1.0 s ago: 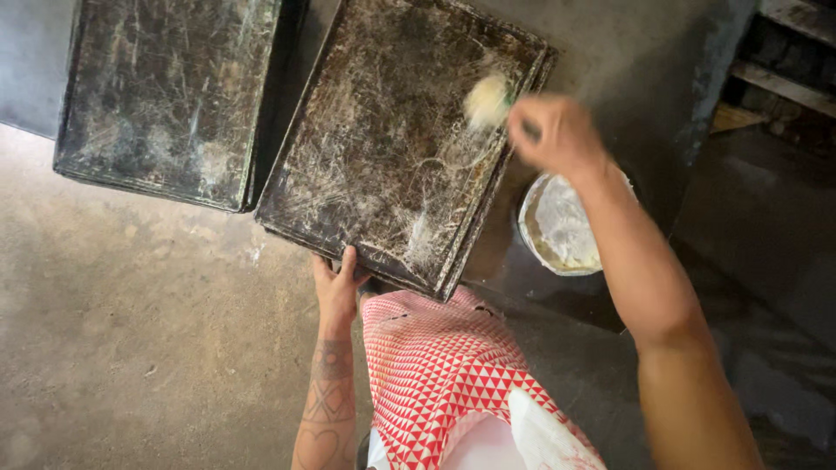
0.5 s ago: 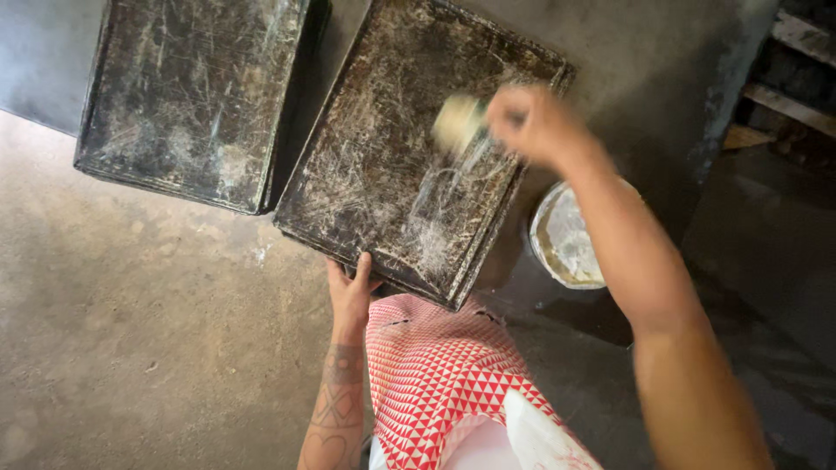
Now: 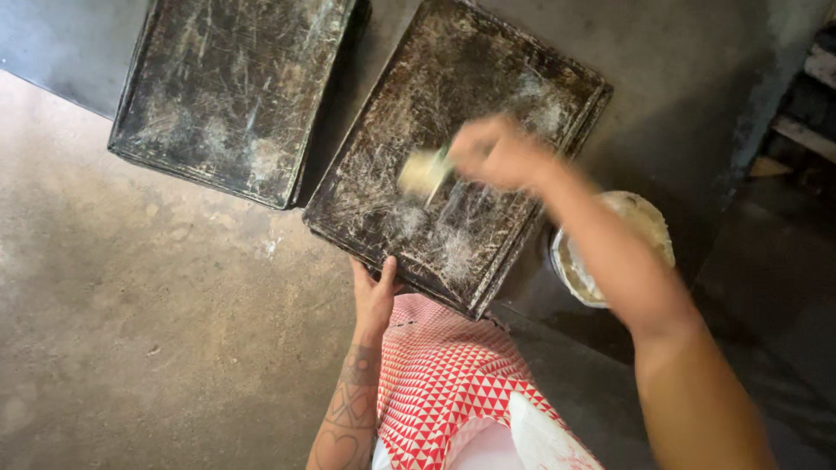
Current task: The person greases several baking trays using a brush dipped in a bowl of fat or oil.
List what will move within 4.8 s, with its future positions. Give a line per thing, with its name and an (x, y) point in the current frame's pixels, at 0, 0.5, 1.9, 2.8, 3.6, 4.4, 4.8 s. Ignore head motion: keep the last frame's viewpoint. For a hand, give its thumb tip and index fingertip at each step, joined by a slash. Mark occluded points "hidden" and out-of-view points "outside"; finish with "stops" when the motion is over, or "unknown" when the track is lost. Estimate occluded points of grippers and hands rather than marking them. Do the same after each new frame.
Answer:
green-handled pastry brush: (444, 164) (375, 211) (478, 251) (529, 251) (576, 285) (655, 230) (671, 219)
worn metal baking tray: (456, 157) (454, 150) (463, 152) (269, 127) (251, 85) stops
left hand: (392, 260)/(361, 238) (394, 260)/(359, 238) (320, 209)/(310, 196) (185, 220)/(169, 218) (247, 206)/(236, 191) (742, 429)/(779, 413) (684, 388)/(703, 378)
right hand: (453, 163)/(456, 165) (380, 217)/(386, 216) (503, 258)/(489, 254) (569, 265)/(542, 255) (593, 312)/(587, 296) (661, 224)/(660, 223) (693, 228)/(682, 224)

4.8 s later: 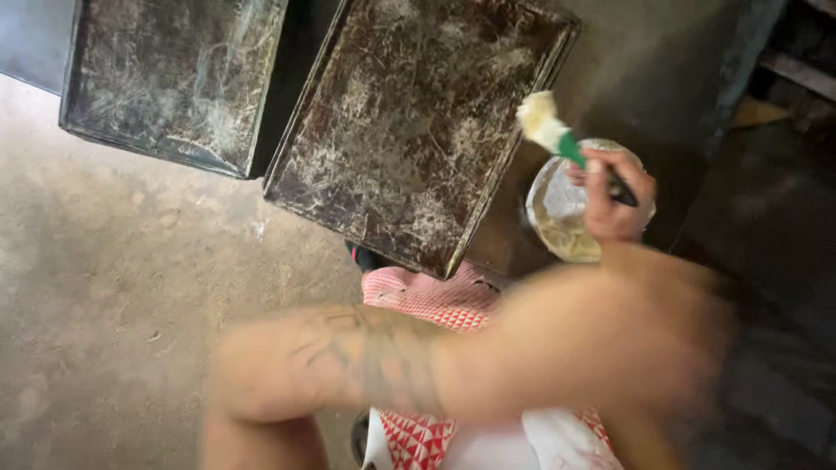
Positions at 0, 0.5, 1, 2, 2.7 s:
green-handled pastry brush: (572, 149) (433, 185) (404, 173) (348, 68) (277, 192)
worn metal baking tray: (421, 120) (382, 118) (375, 118) (380, 119) (385, 114)
left hand: (569, 317)/(589, 305) (344, 235)/(343, 257) (340, 241)/(346, 247) (347, 247)/(355, 250) (351, 245)/(362, 249)
right hand: (593, 155)/(584, 153) (452, 228)/(462, 224) (419, 222)/(416, 224) (347, 109)/(358, 109) (291, 227)/(290, 218)

